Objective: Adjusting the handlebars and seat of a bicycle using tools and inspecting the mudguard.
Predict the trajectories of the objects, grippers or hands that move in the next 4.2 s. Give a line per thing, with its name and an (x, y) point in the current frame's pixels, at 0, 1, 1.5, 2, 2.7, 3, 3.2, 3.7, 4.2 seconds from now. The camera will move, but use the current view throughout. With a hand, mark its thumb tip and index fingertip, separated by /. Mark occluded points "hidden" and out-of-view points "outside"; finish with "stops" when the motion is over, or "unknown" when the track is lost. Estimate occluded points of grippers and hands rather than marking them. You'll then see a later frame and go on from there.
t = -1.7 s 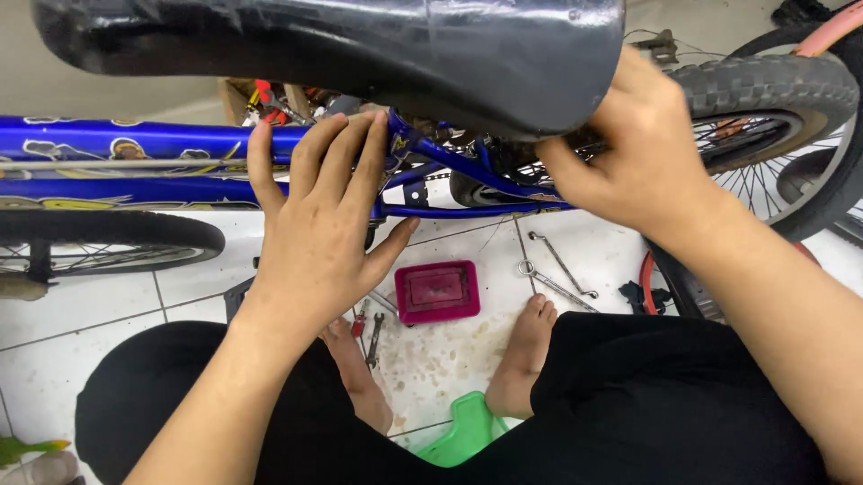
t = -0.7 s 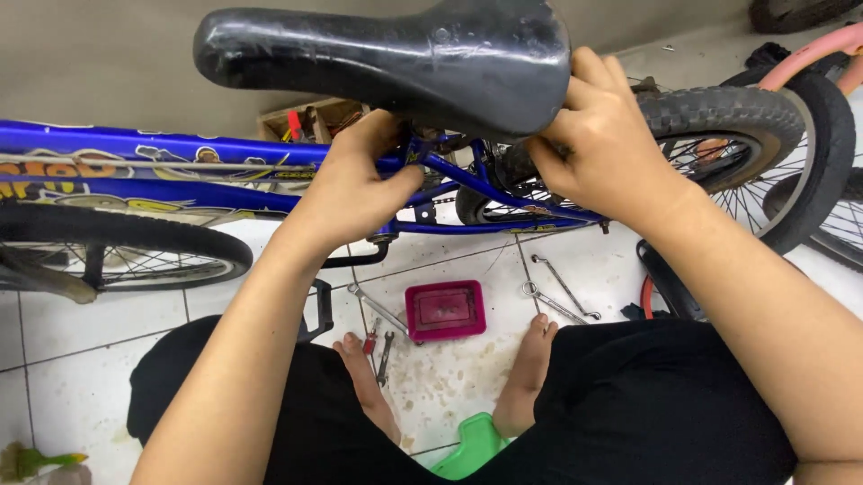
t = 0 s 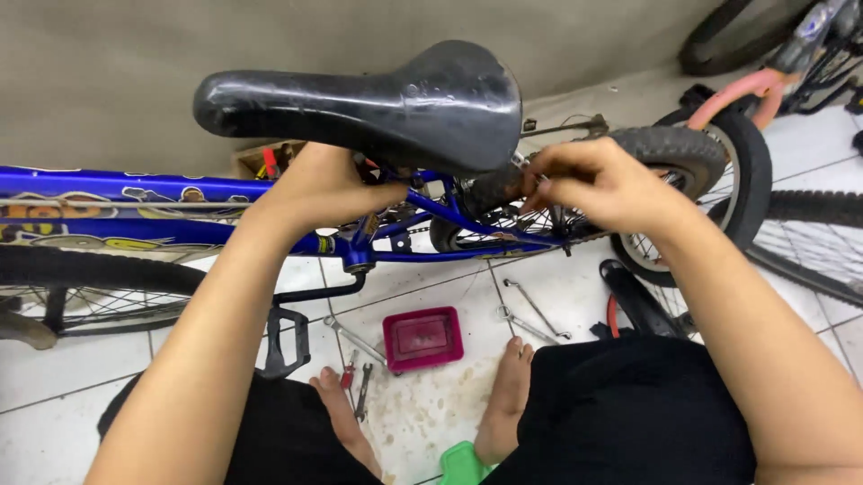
small silver open-ended wrench: (529, 170) hidden hidden hidden (434, 185) (436, 187) (445, 189) (439, 187) (415, 208)
left hand: (399, 192)/(390, 143) (393, 196)/(404, 155) (392, 197)/(407, 154) (391, 196)/(406, 151) (395, 196)/(409, 156) (396, 198)/(409, 155) (395, 198)/(409, 159) (361, 154)/(363, 171) (360, 155)/(385, 166)
right hand: (540, 180)/(516, 177) (476, 173)/(492, 177) (465, 182)/(472, 188) (469, 174)/(498, 189) (444, 190)/(442, 189) (446, 191)/(448, 204) (458, 190)/(454, 188) (442, 205)/(438, 201) (415, 217)/(406, 228)

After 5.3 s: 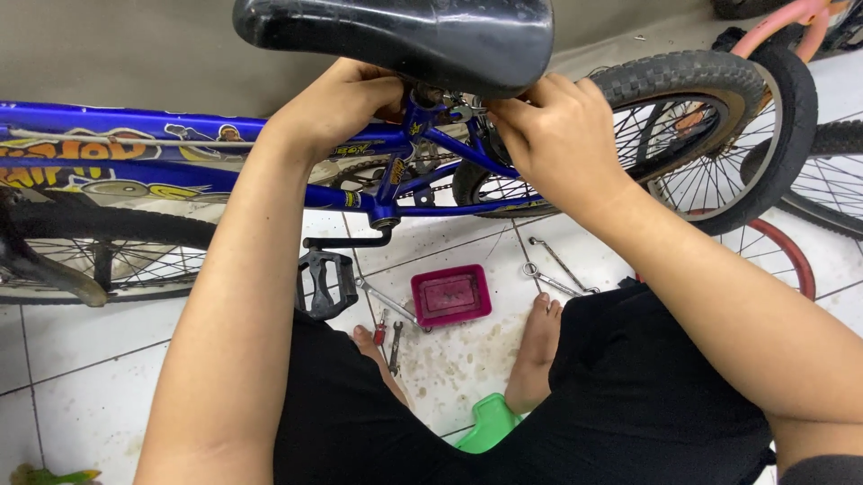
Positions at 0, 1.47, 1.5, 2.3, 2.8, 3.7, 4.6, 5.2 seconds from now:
small silver open-ended wrench: (483, 108) (461, 138) (462, 140) (449, 168) (449, 143) (441, 155) (433, 143) (426, 150)
left hand: (398, 94)/(389, 103) (414, 91)/(423, 74) (412, 92)/(421, 74) (402, 81)/(418, 86) (404, 89)/(411, 99) (401, 97)/(390, 106) (411, 79)/(413, 78) (408, 98)/(407, 95)
right hand: (494, 111)/(492, 111) (464, 140)/(457, 135) (464, 139)/(456, 136) (455, 158)/(447, 153) (451, 145)/(445, 161) (443, 149)/(428, 150) (433, 144)/(423, 153) (428, 143)/(421, 153)

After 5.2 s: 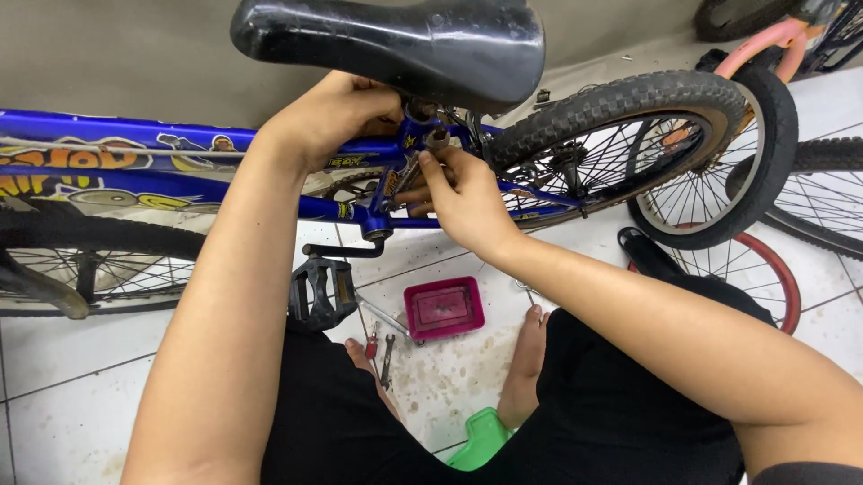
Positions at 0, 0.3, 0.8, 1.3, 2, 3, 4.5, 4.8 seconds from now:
small silver open-ended wrench: (419, 163) (419, 161) (409, 163) (445, 162) (461, 121) (456, 129) (449, 159) (452, 158)
left hand: (402, 111)/(402, 108) (399, 104)/(404, 96) (399, 103)/(407, 97) (400, 113)/(407, 102) (425, 130)/(436, 115) (432, 122)/(444, 111) (438, 127)/(434, 106) (441, 127)/(439, 110)
right hand: (421, 155)/(414, 165) (420, 150)/(414, 174) (421, 144)/(407, 161) (441, 176)/(443, 191) (472, 126)/(473, 122) (456, 143)/(463, 151) (449, 153)/(441, 175) (453, 159)/(451, 180)

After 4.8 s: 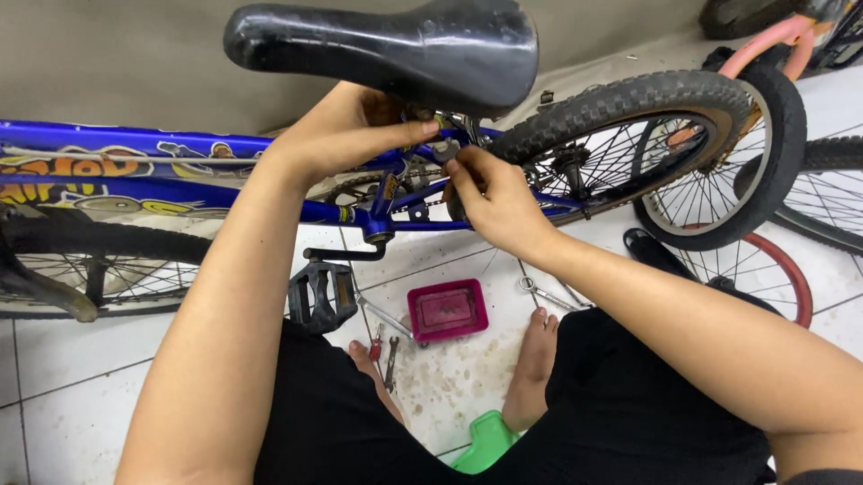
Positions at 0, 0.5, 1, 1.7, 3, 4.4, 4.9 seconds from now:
small silver open-ended wrench: (449, 162) (447, 151) (455, 128) (456, 125) (440, 152) (457, 126) hidden
left hand: (436, 132)/(435, 115) (431, 121)/(436, 114) (429, 118)/(427, 106) (429, 116)/(434, 111) (438, 108)/(405, 148) (426, 130)/(435, 97) (461, 111)/(456, 83)
right hand: (450, 163)/(449, 183) (448, 158)/(442, 175) (458, 136)/(453, 150) (454, 147)/(458, 154) (441, 156)/(428, 166) (466, 143)/(463, 147) (456, 121)/(464, 119)

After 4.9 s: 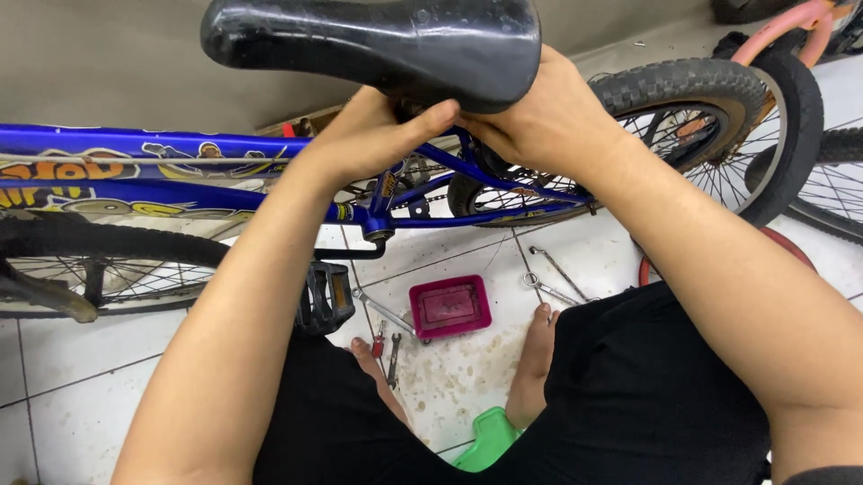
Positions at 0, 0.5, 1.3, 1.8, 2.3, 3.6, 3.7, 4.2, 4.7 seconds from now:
left hand: (461, 108)/(456, 77) (466, 104)/(466, 99) (464, 104)/(472, 91) (465, 99)/(468, 93) (462, 103)/(465, 94) (464, 97)/(455, 109) (464, 99)/(452, 112) (435, 145)/(426, 129) (437, 153)/(422, 115)
right hand: (456, 117)/(465, 114) (462, 132)/(464, 132) (457, 137)/(462, 147) (458, 136)/(465, 148) (454, 137)/(454, 146) (442, 164)/(432, 179) stops

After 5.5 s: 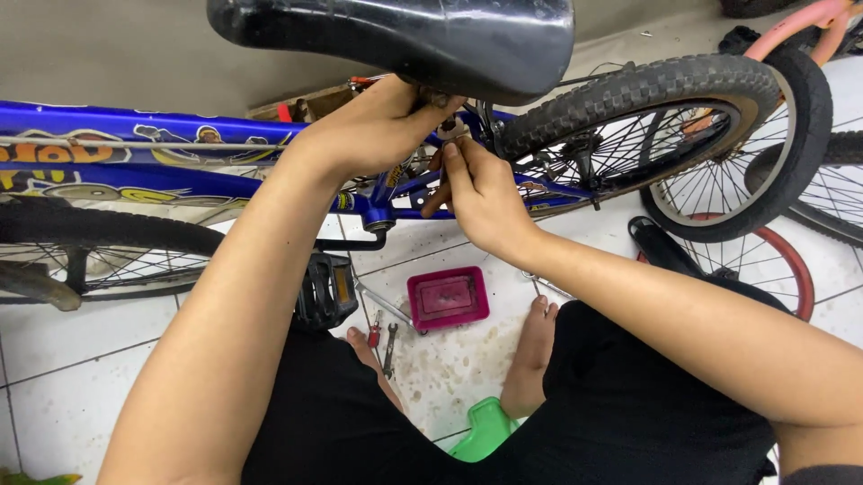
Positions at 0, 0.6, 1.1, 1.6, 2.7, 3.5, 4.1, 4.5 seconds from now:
small silver open-ended wrench: (450, 139) (452, 138) (447, 164) (450, 156) (428, 162) (421, 162) (427, 159) (431, 185)
left hand: (460, 92)/(471, 79) (465, 94)/(470, 80) (462, 96)/(463, 78) (506, 104)/(500, 91) (516, 109)/(503, 81) (498, 140)/(486, 91) (499, 118)/(487, 92) (515, 145)/(480, 97)
right hand: (446, 145)/(435, 171) (440, 158)/(463, 166) (437, 193)/(442, 210) (420, 175)/(443, 203) (385, 200)/(409, 192) (379, 187)/(417, 189) (387, 188)/(420, 198) (402, 182)/(426, 211)

